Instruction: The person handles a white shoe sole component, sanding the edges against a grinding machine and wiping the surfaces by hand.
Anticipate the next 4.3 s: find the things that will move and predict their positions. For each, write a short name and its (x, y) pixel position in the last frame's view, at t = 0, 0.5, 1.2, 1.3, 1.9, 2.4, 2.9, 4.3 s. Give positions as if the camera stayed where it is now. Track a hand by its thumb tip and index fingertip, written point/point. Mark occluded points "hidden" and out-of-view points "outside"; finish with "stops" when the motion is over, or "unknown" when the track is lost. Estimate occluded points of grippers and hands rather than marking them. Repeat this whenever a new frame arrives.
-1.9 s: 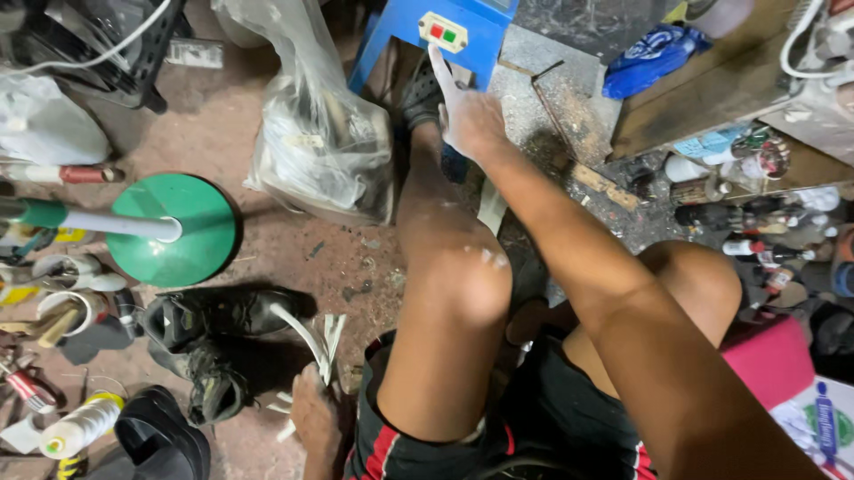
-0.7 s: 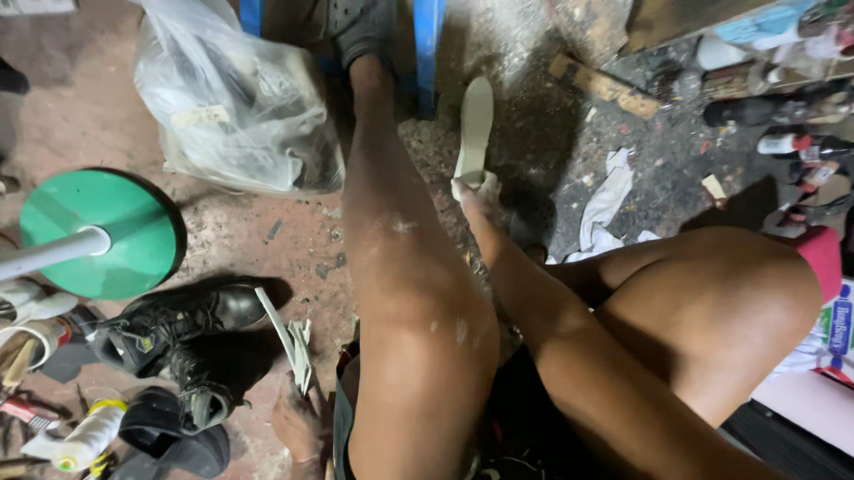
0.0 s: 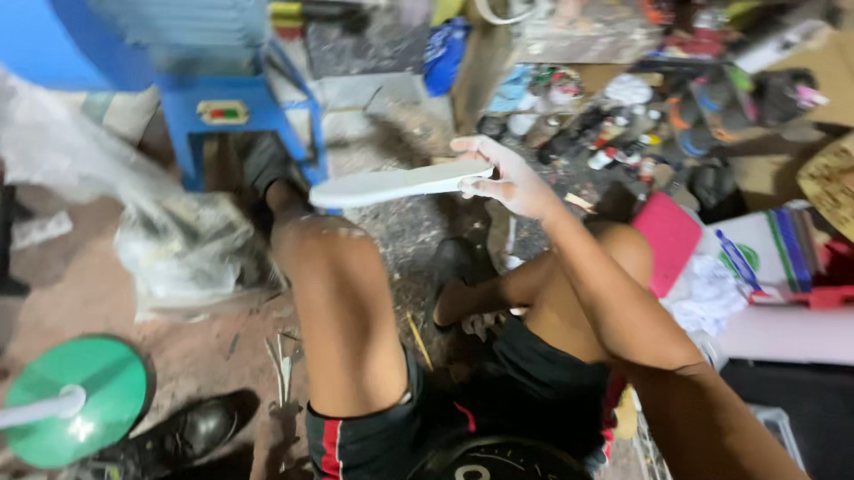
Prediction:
white shoe sole: (400, 183) (510, 182) (603, 197) (592, 195) (464, 137) (441, 117) (448, 129) (447, 15)
left hand: (287, 391)/(287, 393) (292, 315)/(293, 304) (400, 189)/(396, 135) (405, 174)/(405, 124) (286, 142)/(296, 148) (260, 99)/(272, 105) (251, 93)/(277, 97) (430, 13)/(455, 21)
right hand: (467, 187)/(455, 149) (600, 180)/(569, 113) (662, 179)/(584, 120) (685, 155)/(566, 142) (482, 161)/(459, 162) (490, 141)/(443, 146) (493, 155)/(458, 157) (467, 22)/(459, 24)

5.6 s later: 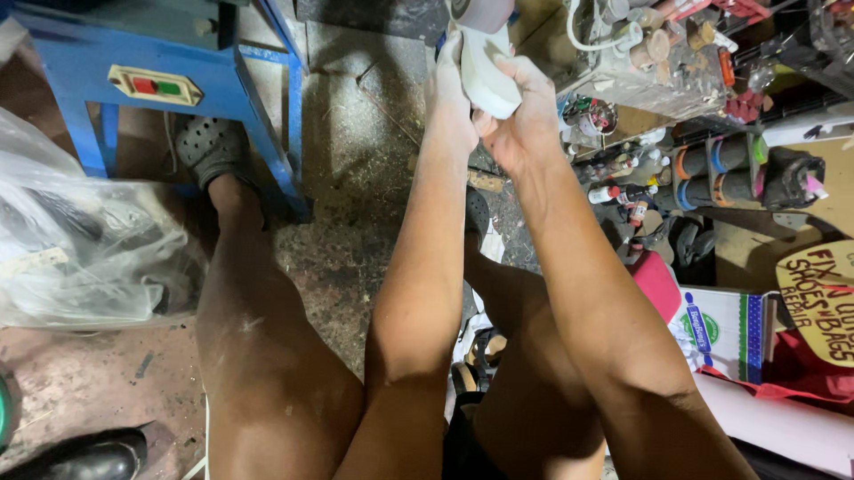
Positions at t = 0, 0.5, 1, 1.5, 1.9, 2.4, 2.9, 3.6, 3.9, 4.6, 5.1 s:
white shoe sole: (484, 64) (487, 74) (488, 86) (493, 89) (493, 96) (480, 96) (451, 69) (454, 75) (454, 85) (454, 84) (459, 93)
left hand: (450, 33)/(480, 40) (454, 51)/(477, 55) (455, 67)/(473, 60) (451, 34)/(494, 38) (451, 44)/(495, 41) (437, 50)/(476, 42) (414, 23)/(450, 36) (414, 40)/(445, 45) (415, 61)/(440, 52) (412, 25)/(443, 39) (415, 47)/(449, 49)
right hand: (504, 59)/(480, 55) (507, 77)/(481, 71) (507, 101)/(484, 97) (513, 99)/(489, 94) (511, 110)/(491, 103) (500, 124)/(477, 116) (468, 70)/(448, 67) (468, 80)/(452, 73) (469, 101)/(458, 90) (471, 91)/(455, 83) (476, 114)/(458, 102)

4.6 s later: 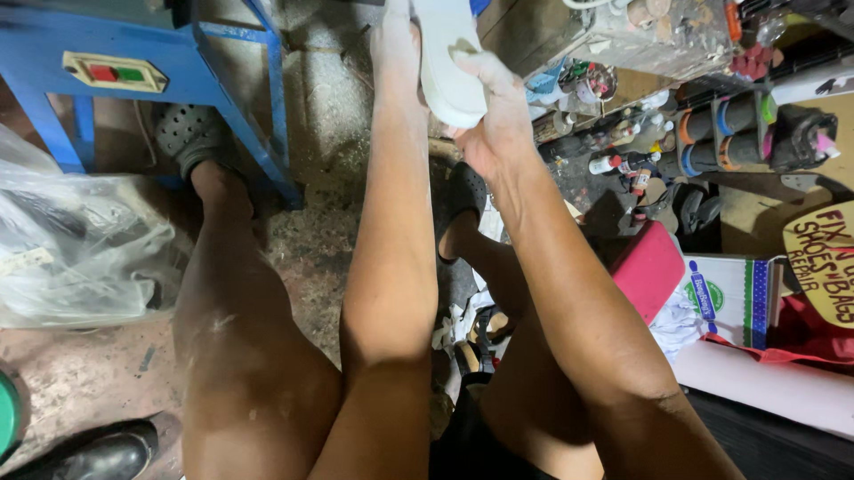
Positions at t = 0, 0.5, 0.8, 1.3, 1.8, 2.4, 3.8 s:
white shoe sole: (448, 51) (454, 60) (458, 68) (439, 44) (435, 53) (442, 66) (450, 64)
left hand: outside (404, 8)/(442, 11) (410, 15)/(431, 7) outside outside/(420, 3) (394, 22)/(421, 17) outside/(442, 4)
right hand: (467, 57)/(449, 49) (473, 83)/(453, 70) (476, 98)/(453, 81) (456, 42)/(434, 42) (451, 63)/(429, 50) (461, 107)/(440, 84) (468, 92)/(450, 74)

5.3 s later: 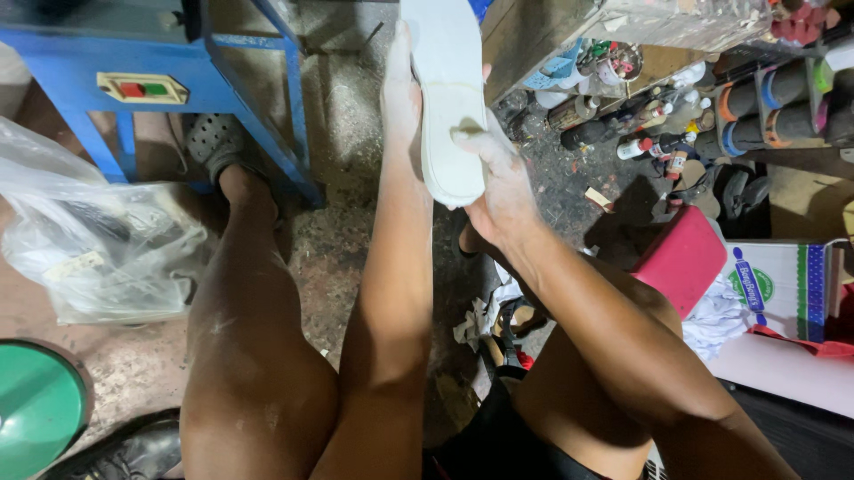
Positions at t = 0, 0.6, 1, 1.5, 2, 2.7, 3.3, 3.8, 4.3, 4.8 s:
white shoe sole: (450, 93) (465, 52) (461, 46) (469, 59) (475, 70) (473, 86) (474, 99) (451, 93) (432, 49) (427, 49)
left hand: (396, 34)/(439, 19) (414, 4)/outside outside (422, 5)/(465, 3) (431, 8)/(475, 8) (426, 11)/(476, 9) (423, 26)/(467, 20) (394, 43)/(445, 30) outside/(424, 4) (383, 2)/(414, 8)
right hand: (463, 137)/(450, 107) (478, 57)/(461, 51) (478, 25)/(464, 32) (487, 49)/(468, 48) (490, 78)/(475, 73) (486, 114)/(468, 99) (486, 140)/(469, 111) (463, 128)/(446, 103) (447, 29)/(430, 34) (441, 26)/(419, 29)

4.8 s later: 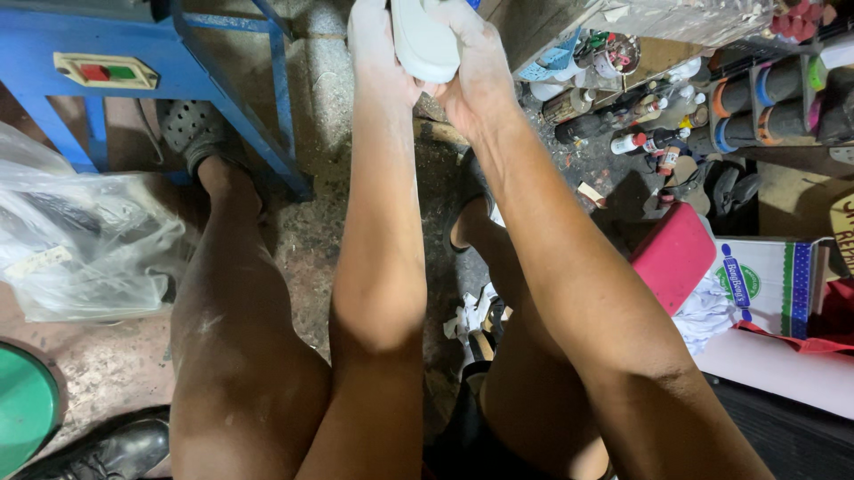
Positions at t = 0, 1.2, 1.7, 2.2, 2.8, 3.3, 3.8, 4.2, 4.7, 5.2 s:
white shoe sole: (423, 29) (427, 64) (439, 50) (443, 61) (439, 55) (441, 82) (453, 69) (489, 29) (506, 22) outside
left hand: outside (365, 13)/outside outside (393, 2)/(435, 2) outside (383, 11)/outside (363, 24)/outside (388, 28)/(378, 0) (419, 32)/(403, 3) (446, 6)/outside
right hand: (439, 3)/(415, 6) (446, 96)/(429, 79) (455, 42)/(437, 42) (455, 92)/(436, 64) (455, 87)/(440, 68) (451, 131)/(438, 97) (526, 94)/(503, 98) (573, 42)/(557, 25) (592, 32)/(579, 13) (566, 20)/outside

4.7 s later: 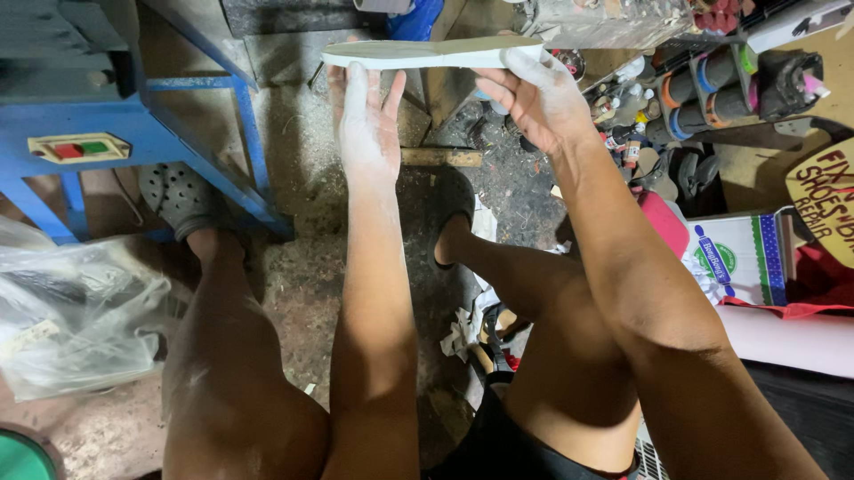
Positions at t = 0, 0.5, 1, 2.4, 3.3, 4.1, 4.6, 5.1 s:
white shoe sole: (434, 53) (409, 35) (388, 15) (426, 26) (454, 25) (460, 25) (473, 32) (469, 35)
left hand: (354, 72)/(337, 46) (373, 47)/(356, 31) (397, 35)/(378, 15) (406, 37)/(371, 15) (423, 24)/(379, 0) (424, 39)/outside (439, 38)/(381, 3) (430, 42)/(381, 6)
right hand: (512, 53)/(500, 38) (487, 46)/(482, 27) (448, 28)/(450, 11) (487, 30)/(482, 16) (505, 24)/(496, 13) (516, 34)/(507, 15) (529, 37)/(520, 21) (527, 42)/(518, 26)

